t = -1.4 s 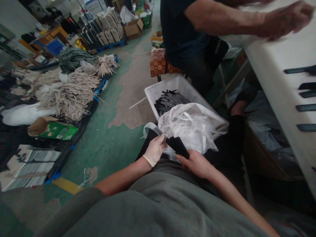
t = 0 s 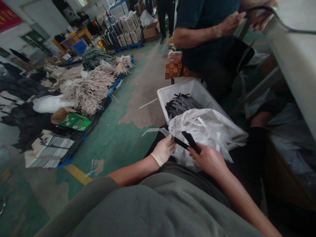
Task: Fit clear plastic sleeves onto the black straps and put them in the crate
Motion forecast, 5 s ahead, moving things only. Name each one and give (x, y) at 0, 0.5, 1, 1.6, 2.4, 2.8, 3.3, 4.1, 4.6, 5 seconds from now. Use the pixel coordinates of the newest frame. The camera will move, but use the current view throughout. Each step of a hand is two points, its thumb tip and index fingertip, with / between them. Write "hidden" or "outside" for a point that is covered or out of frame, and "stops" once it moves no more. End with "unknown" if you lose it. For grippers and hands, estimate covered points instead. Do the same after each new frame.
bundle of black straps: (191, 142) (196, 143) (188, 141) (198, 144) (246, 171) (239, 143) (265, 131) outside outside (310, 167)
black strap: (180, 143) (182, 144) (177, 140) (184, 144) (185, 154) (178, 171) (189, 171) (199, 143) (219, 85) hidden
clear plastic sleeve: (157, 130) (158, 130) (167, 134) (169, 132) (180, 150) (175, 169) (185, 173) (191, 141) (215, 82) hidden
left hand: (171, 135)/(173, 138) (173, 135)/(175, 138) (179, 138)/(182, 141) (179, 136)/(181, 139) (157, 126)/(166, 127) (175, 126)/(178, 127) (197, 154)/(196, 157) (177, 109)/(180, 111) (196, 79)/(195, 79) (191, 126)/(193, 121)
right hand: (188, 147)/(190, 151) (191, 148)/(194, 153) (190, 148)/(192, 152) (193, 149)/(192, 154) (212, 167)/(208, 168) (217, 150)/(211, 149) (234, 136)/(224, 132) (288, 131)/(281, 123) (284, 107)/(286, 104) (278, 164)/(258, 157)

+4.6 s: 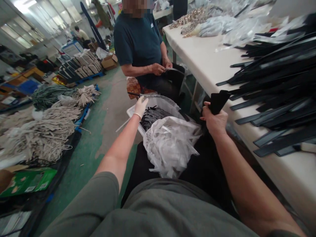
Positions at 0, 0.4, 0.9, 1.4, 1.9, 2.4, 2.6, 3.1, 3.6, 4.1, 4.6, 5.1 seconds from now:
bundle of black straps: (219, 102) (224, 142) (191, 147) (179, 133) (182, 131) (183, 127) (180, 129) (168, 142) (169, 147) (169, 142) (171, 146) (171, 147)
clear plastic sleeve: hidden hidden (150, 162) (161, 172) (163, 171) (163, 177) (165, 177) (165, 171) (167, 168) (166, 166) (87, 133) (137, 153)
left hand: (148, 98)/(148, 98) (160, 136)/(160, 131) (158, 146)/(161, 150) (162, 164)/(166, 162) (167, 172)/(166, 175) (170, 175)/(165, 180) (166, 172)/(166, 180) (165, 170)/(165, 175) (164, 164)/(169, 168) (169, 169)/(170, 176) (13, 127)/(29, 125) (154, 158)/(157, 157)
right hand: (202, 106)/(204, 103) (210, 147)/(202, 146) (184, 157)/(179, 158) (168, 143)/(172, 145) (171, 140)/(173, 143) (172, 136)/(174, 138) (170, 137)/(171, 141) (160, 155)/(162, 154) (163, 156)/(166, 161) (162, 155)/(164, 153) (165, 154)/(162, 157) (165, 153)/(164, 164)

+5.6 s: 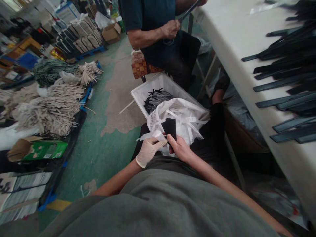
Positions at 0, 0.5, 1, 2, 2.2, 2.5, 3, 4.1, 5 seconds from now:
bundle of black straps: (170, 129) (176, 135) (184, 138) (188, 128) (167, 129) (158, 128) (158, 128) (187, 139) (176, 139)
black strap: hidden (158, 132) (161, 141) (167, 130) (150, 135) (140, 134) (140, 134) (164, 139) (158, 139)
clear plastic sleeve: (152, 135) (136, 122) (140, 127) (142, 135) (153, 145) (158, 150) (148, 141) (138, 128) (136, 131)
left hand: (167, 141)/(167, 142) (144, 123)/(142, 125) (142, 127)/(145, 127) (152, 137)/(153, 142) (164, 150)/(166, 155) (165, 156)/(167, 160) (163, 145)/(164, 145) (143, 124)/(146, 127) (143, 128)/(144, 130)
right hand: (167, 134)/(164, 141) (172, 142)/(175, 148) (175, 148)/(184, 157) (178, 138)/(180, 146) (163, 139)/(170, 147) (153, 141)/(159, 143) (154, 139)/(158, 141) (178, 146)/(184, 155) (171, 145)/(176, 152)

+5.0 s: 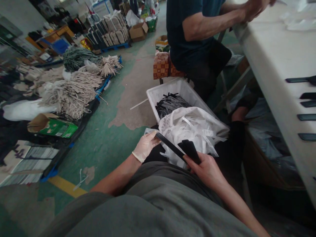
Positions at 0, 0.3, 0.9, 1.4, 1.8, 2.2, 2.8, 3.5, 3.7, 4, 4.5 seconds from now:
bundle of black straps: (190, 151) (190, 152) (173, 141) (176, 141) (181, 143) (185, 146) (185, 143) (190, 159) (183, 153) (235, 160) (218, 134)
black strap: (170, 145) (172, 148) (159, 141) (167, 146) (170, 146) (171, 147) (177, 151) (171, 146) (168, 149) (176, 161) (162, 170)
clear plastic sleeve: (150, 132) (147, 132) (150, 134) (149, 135) (151, 134) (149, 134) (157, 136) (160, 140) (159, 141) (169, 157) (158, 168)
left hand: (157, 131)/(157, 133) (160, 137)/(159, 137) (164, 142)/(165, 144) (162, 138)/(165, 141) (164, 137)/(167, 140) (163, 136)/(166, 138) (166, 140)/(172, 142) (170, 148)/(175, 153) (172, 150)/(177, 160) (152, 133)/(162, 138) (167, 135)/(173, 135)
right hand: (184, 156)/(188, 164) (184, 157)/(188, 165) (173, 149)/(176, 157) (174, 148)/(177, 155) (177, 150)/(180, 157) (179, 152)/(184, 159) (183, 149)/(182, 153) (183, 159)/(179, 154) (176, 155)/(172, 153) (200, 162)/(196, 166) (201, 141)/(190, 132)

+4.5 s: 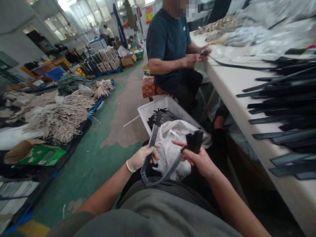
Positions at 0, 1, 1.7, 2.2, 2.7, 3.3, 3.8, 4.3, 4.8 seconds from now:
bundle of black straps: (195, 142) (245, 132) (261, 129) (225, 167) (192, 154) (201, 148) (192, 149) stops
black strap: (152, 183) (175, 179) hidden hidden hidden hidden hidden hidden hidden
clear plastic sleeve: (148, 182) (168, 178) hidden hidden hidden hidden hidden hidden hidden
clear plastic sleeve: hidden hidden hidden hidden (176, 166) (174, 161) (177, 176) (180, 173) (178, 173)
left hand: (155, 147)/(161, 147) (157, 147)/(161, 152) (165, 118)/(166, 118) (188, 133)/(186, 133) (176, 167)/(180, 167) (171, 163)/(172, 161) (186, 169)/(185, 172) (187, 164)/(183, 166) (186, 170)/(185, 168)
right hand: (181, 149)/(174, 142) (217, 132)/(213, 126) (231, 128)/(228, 125) (212, 166)/(205, 166) (185, 159)/(180, 165) (189, 156)/(190, 159) (184, 156)/(184, 160) (183, 159)/(181, 157) (184, 159)/(183, 158)

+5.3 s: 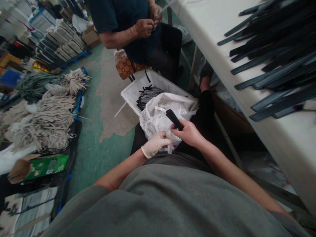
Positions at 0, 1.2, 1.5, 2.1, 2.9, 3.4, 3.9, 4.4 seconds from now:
bundle of black straps: (174, 120) (164, 135) (162, 136) (159, 136) (159, 136) (166, 135) (156, 132) (156, 132)
clear plastic sleeve: (170, 145) (114, 139) (136, 133) (136, 130) (133, 136) (132, 135) (126, 132) (127, 134)
black strap: hidden hidden hidden hidden (151, 139) (154, 140) (141, 134) (145, 135)
left hand: (175, 142)/(174, 140) (138, 133)/(140, 133) (141, 132)/(142, 135) (145, 130)/(145, 132) (148, 134)/(148, 137) (149, 136)/(149, 137) (143, 132)/(146, 134) (143, 131)/(146, 134)
right hand: (173, 130)/(172, 130) (160, 144)/(163, 150) (158, 146)/(161, 153) (156, 145)/(158, 153) (157, 144)/(162, 154) (162, 143)/(171, 151) (158, 138)/(165, 145) (158, 138)/(163, 144)

